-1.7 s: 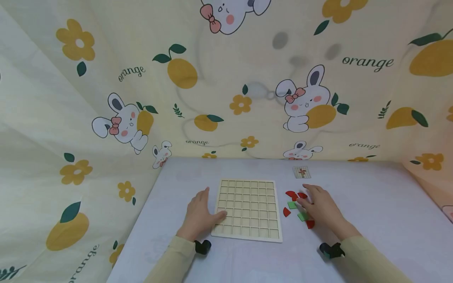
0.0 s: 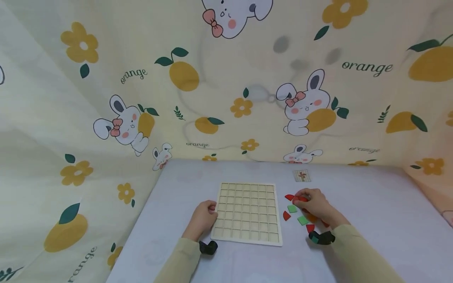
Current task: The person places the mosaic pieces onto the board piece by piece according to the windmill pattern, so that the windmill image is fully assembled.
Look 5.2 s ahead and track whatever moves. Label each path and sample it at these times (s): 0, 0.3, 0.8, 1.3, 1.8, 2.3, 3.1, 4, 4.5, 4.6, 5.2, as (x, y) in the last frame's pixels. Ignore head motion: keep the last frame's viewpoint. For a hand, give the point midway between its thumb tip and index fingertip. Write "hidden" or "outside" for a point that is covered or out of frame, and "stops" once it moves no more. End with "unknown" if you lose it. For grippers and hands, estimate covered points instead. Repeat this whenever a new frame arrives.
red quarter-circle mosaic piece: (298, 199) (297, 200) (300, 196) (277, 193) (253, 194) (247, 194) stops
right hand: (299, 200) (300, 201) (305, 196) (282, 190) (258, 191) (252, 191) (252, 194) (306, 195) (317, 205) (318, 206) (319, 210)

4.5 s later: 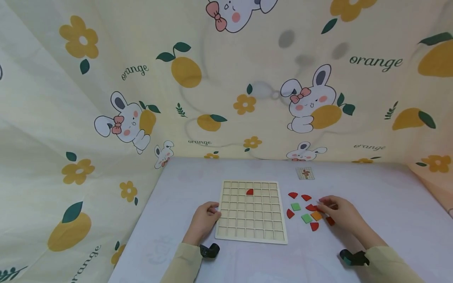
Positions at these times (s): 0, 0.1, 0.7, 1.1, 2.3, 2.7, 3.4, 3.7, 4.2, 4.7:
red quarter-circle mosaic piece: (319, 208) (319, 208) (319, 207) (319, 207) (275, 196) (256, 198) (250, 198) stops
right hand: (321, 203) (322, 205) (323, 208) (323, 208) (281, 196) (263, 197) (255, 198) (255, 198) (254, 198) (266, 195)

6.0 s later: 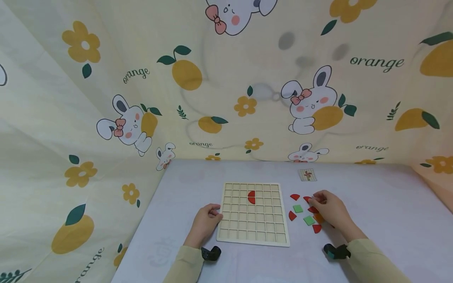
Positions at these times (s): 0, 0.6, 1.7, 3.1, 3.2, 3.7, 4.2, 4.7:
red quarter-circle mosaic piece: (307, 199) (307, 198) (290, 196) (259, 202) stops
right hand: (315, 200) (314, 201) (297, 196) (264, 199) (264, 199) (263, 200) (266, 201) (291, 196)

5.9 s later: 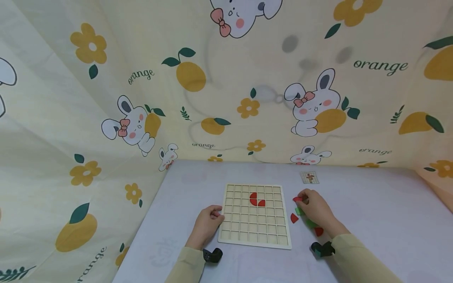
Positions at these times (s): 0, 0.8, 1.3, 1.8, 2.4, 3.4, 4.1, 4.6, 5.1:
red quarter-circle mosaic piece: (297, 199) (285, 199) (272, 202) stops
right hand: (301, 201) (290, 199) (278, 201) (275, 202) (275, 206) (275, 205) (275, 206) (277, 204) (313, 215)

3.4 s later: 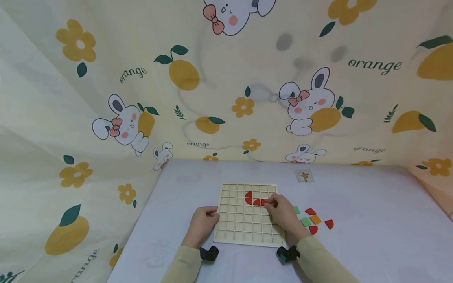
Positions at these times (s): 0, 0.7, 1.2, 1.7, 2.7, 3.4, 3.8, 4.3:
red quarter-circle mosaic piece: (313, 230) (313, 230) (313, 230) (313, 230) (314, 226) (315, 230) (296, 218) (259, 208)
right hand: (270, 204) (270, 205) (272, 203) (308, 214) (314, 230) (317, 231) (301, 221) (265, 208)

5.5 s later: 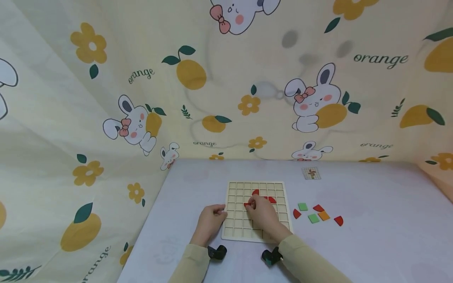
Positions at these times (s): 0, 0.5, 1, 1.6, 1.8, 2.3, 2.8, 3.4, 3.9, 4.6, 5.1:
red quarter-circle mosaic piece: (318, 208) (318, 208) (318, 208) (318, 208) (318, 208) (318, 208) (319, 205) (313, 205) (288, 204) (259, 209) (255, 208)
right hand: (251, 206) (252, 206) (265, 205) (305, 203) (316, 204) (322, 206) (321, 209) (318, 204) (293, 203) (263, 207) (258, 207)

